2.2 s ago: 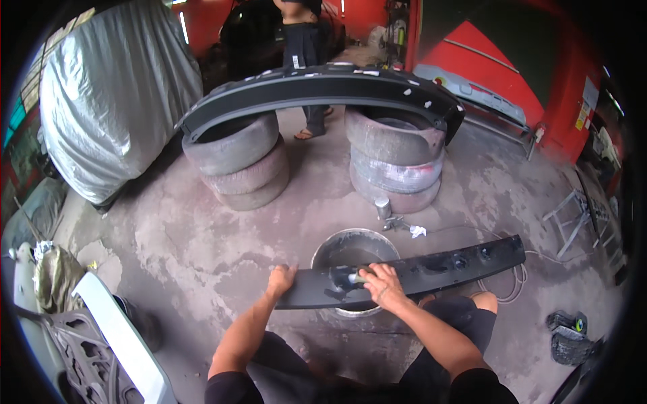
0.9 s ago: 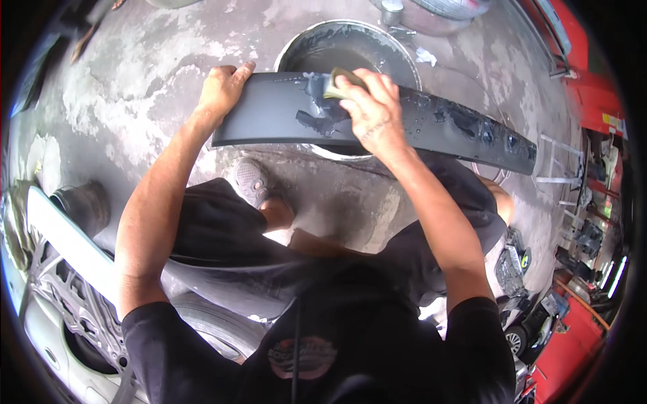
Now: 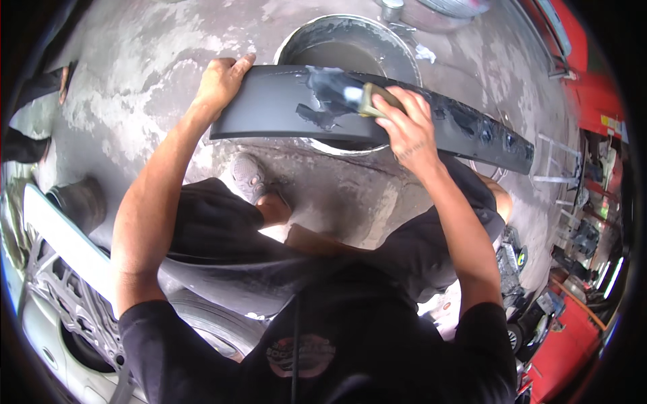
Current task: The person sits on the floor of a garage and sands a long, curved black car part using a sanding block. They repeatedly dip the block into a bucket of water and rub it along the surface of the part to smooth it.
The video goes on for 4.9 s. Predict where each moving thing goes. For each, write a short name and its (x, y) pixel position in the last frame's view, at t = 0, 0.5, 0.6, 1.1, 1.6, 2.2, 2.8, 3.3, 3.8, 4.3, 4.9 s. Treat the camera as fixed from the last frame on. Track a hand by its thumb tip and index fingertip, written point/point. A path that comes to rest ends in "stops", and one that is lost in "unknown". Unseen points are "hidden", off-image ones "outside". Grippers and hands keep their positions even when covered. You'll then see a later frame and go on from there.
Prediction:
long curved black car part: (384, 113) (408, 116) (393, 116) (395, 110) (393, 111) (399, 115) (422, 122) (406, 122) (395, 122) (402, 124) (401, 122)
olive green sanding block: (376, 101) (346, 84) (364, 98) (360, 91) (364, 87) (324, 77) (360, 78) (423, 100) (398, 85) (397, 87) (422, 111)
yellow and grey sandpaper sheet: (372, 100) (342, 83) (360, 97) (356, 90) (360, 86) (320, 77) (356, 78) (420, 98) (394, 84) (393, 86) (418, 109)
right hand: (371, 114)/(364, 94) (355, 107)/(346, 85) (370, 116)/(363, 95) (364, 110)/(356, 87) (372, 105)/(365, 84) (339, 93)/(332, 73) (365, 92)/(357, 74) (417, 110)/(415, 90) (400, 104)/(398, 84) (409, 103)/(408, 83) (417, 121)/(418, 103)

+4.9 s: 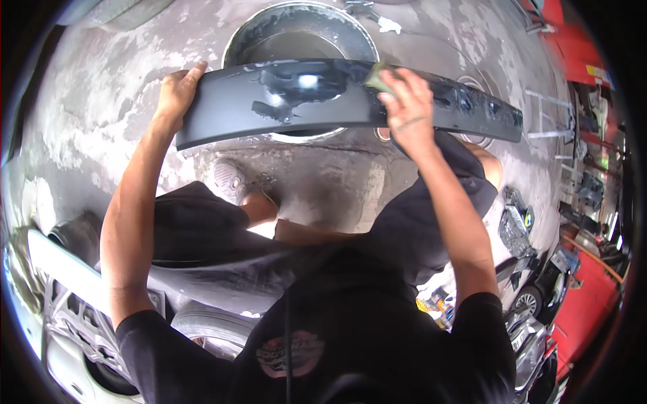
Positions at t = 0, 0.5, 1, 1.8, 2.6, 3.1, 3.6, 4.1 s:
long curved black car part: (366, 97) (386, 95) (369, 94) (386, 95) (402, 97) (355, 96) (347, 100) (346, 104)
olive green sanding block: (381, 80) (307, 73) (322, 82) (297, 71) (344, 79) (373, 32) (404, 66) (325, 116)
yellow and grey sandpaper sheet: (377, 79) (303, 74) (318, 83) (293, 72) (339, 79) (369, 29) (391, 43) hidden
left hand: (203, 61)/(200, 80) (203, 63)/(201, 78) (208, 63)/(205, 77) (206, 63)/(206, 76) (196, 66)/(196, 77) (177, 76)/(176, 88) (150, 88)/(154, 99) (281, 57)/(280, 49)
right hand: (379, 92)/(376, 73) (322, 92)/(308, 73) (326, 98)/(311, 80) (310, 89)/(298, 68) (344, 104)/(343, 81) (375, 45)/(378, 26) (402, 51)/(398, 33) (327, 139)/(324, 109)

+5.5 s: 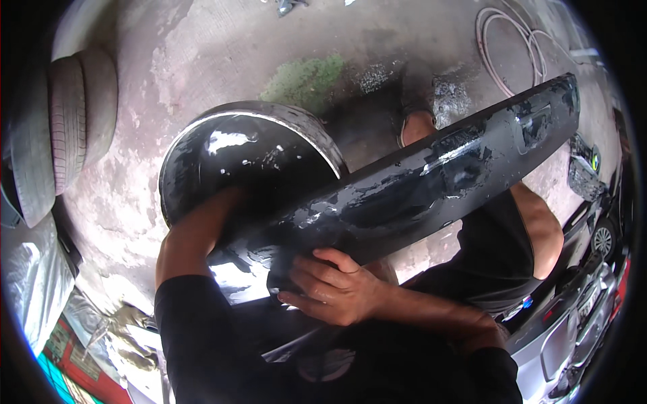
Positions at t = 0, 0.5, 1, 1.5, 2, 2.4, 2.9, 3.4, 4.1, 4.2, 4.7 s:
long curved black car part: (394, 197) (377, 189) (362, 149) (345, 153) (345, 153) (345, 153) (331, 164) (344, 143) (253, 140) (249, 150) (222, 199)
olive green sanding block: (286, 278) (284, 274) (287, 263) (297, 271) (200, 245) (193, 218) (231, 149) hidden hidden hidden hidden
yellow and grey sandpaper sheet: hidden hidden (203, 172) (216, 236) (166, 253) (151, 243) (222, 180) (207, 203) (207, 203) hidden hidden
left hand: (252, 198)/(253, 189) (254, 173)/(256, 162) (186, 200)/(186, 184) (209, 233)/(200, 221) (202, 243)/(172, 211) (168, 258)/(172, 203) (218, 227)/(199, 197) (223, 216)/(220, 213) (148, 220)/(161, 224) (151, 218)/(162, 221) (178, 262)/(146, 253)
right hand: (305, 300)/(284, 292) (304, 294)/(282, 285) (303, 272)/(281, 272) (307, 277)/(283, 267) (212, 263)/(183, 225) (200, 243)/(177, 186) (237, 164)/(204, 103) (396, 86)/(441, 96) (294, 236)/(282, 235) (290, 204)/(277, 199) (298, 165)/(293, 154)

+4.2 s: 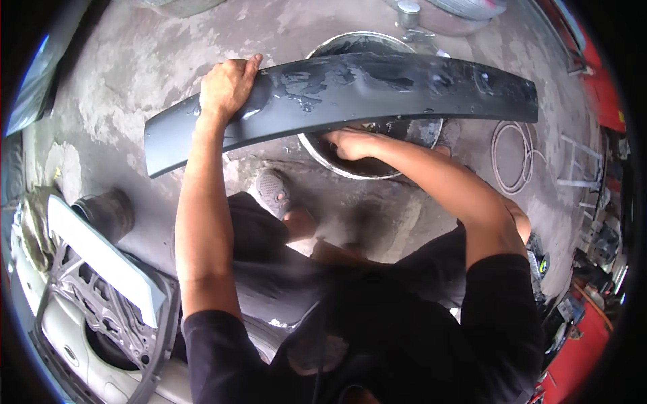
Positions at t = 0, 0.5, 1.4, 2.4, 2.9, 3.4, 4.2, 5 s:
yellow and grey sandpaper sheet: hidden hidden hidden (366, 157) (361, 153) (353, 151) (378, 110) (378, 131)
left hand: (260, 58)/(245, 76) (294, 88)/(295, 52) (281, 101)/(271, 81) (323, 150)/(311, 136) (346, 150)/(347, 149) (332, 138)/(329, 144) (370, 132)/(364, 130) (376, 132)/(380, 123)
right hand: (339, 149)/(324, 143) (350, 132)/(345, 125) (360, 133)/(357, 125) (360, 147)/(348, 138) (363, 160)/(356, 141) (403, 130)/(394, 125) (397, 126)/(396, 119) (420, 145)/(401, 121)

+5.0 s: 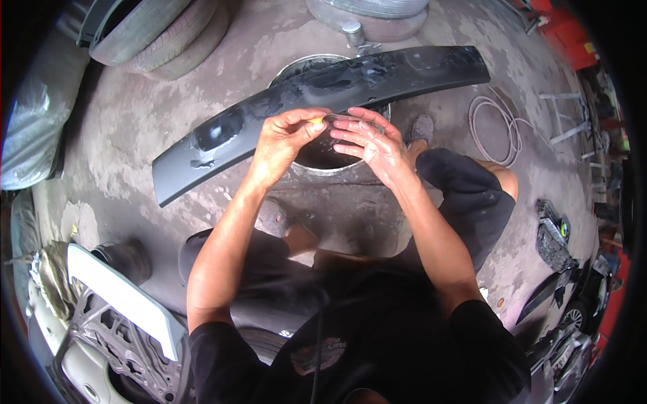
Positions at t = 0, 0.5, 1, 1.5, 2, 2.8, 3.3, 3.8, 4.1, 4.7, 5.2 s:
long curved black car part: (318, 91) (318, 91) (339, 87) (344, 87) (333, 89) (338, 89) (340, 85) (331, 95) (354, 89) (363, 83) (370, 83)
yellow and grey sandpaper sheet: (326, 122) (339, 124) (423, 79) (439, 80) (359, 85) (386, 85) (402, 54) (363, 78) (459, 67) (466, 61) (501, 69)
left hand: (321, 121)/(325, 116) (318, 123)/(307, 100) (318, 95)/(312, 71) (306, 94)/(292, 75) (301, 100)/(287, 79) (325, 132)/(333, 91) (292, 103)/(309, 83) (288, 116)/(312, 90) (291, 119)/(318, 91) (279, 119)/(309, 93) (284, 112)/(314, 91)
right hand: (365, 124)/(348, 113) (359, 130)/(362, 104) (422, 87)/(424, 68) (423, 86)/(429, 76) (346, 111)/(349, 91) (380, 104)/(378, 87) (384, 85)/(388, 63) (344, 114)/(347, 88) (441, 78)/(447, 65) (454, 74)/(457, 61) (490, 71)/(492, 63)

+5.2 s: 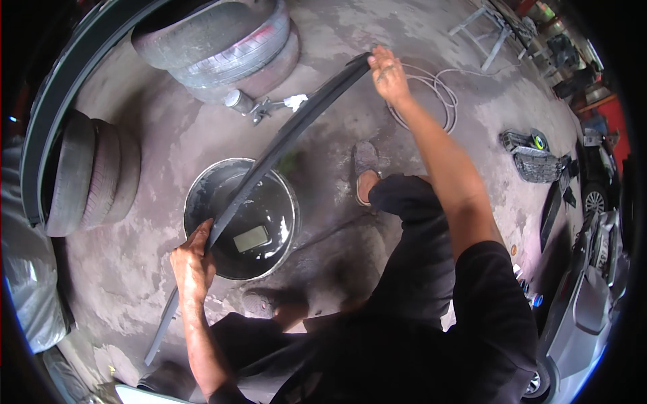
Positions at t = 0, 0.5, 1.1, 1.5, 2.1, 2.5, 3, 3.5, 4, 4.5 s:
long curved black car part: (253, 177) (236, 193) (229, 201) (241, 188) (243, 223) (235, 217) (218, 252) (225, 228) (220, 235) (221, 240)
yellow and grey sandpaper sheet: (377, 54) (331, 89) (242, 171) (303, 97) (303, 150) (247, 226) (206, 275) (202, 257) (158, 283) (144, 310)
left hand: (200, 253)/(210, 223) (201, 253)/(206, 220) (200, 262)/(201, 230) (196, 265)/(200, 233) (232, 259)/(230, 233) (231, 256)/(224, 229) (196, 276)/(197, 263) (220, 263)/(202, 251) (170, 284)/(157, 274) (149, 297)/(141, 295)
right hand: (366, 66)/(365, 53) (323, 110)/(324, 92) (257, 202)/(248, 176) (301, 128)/(295, 111) (307, 172)/(301, 155) (254, 228)/(246, 223) (212, 250)/(208, 239) (242, 216)/(224, 192) stops

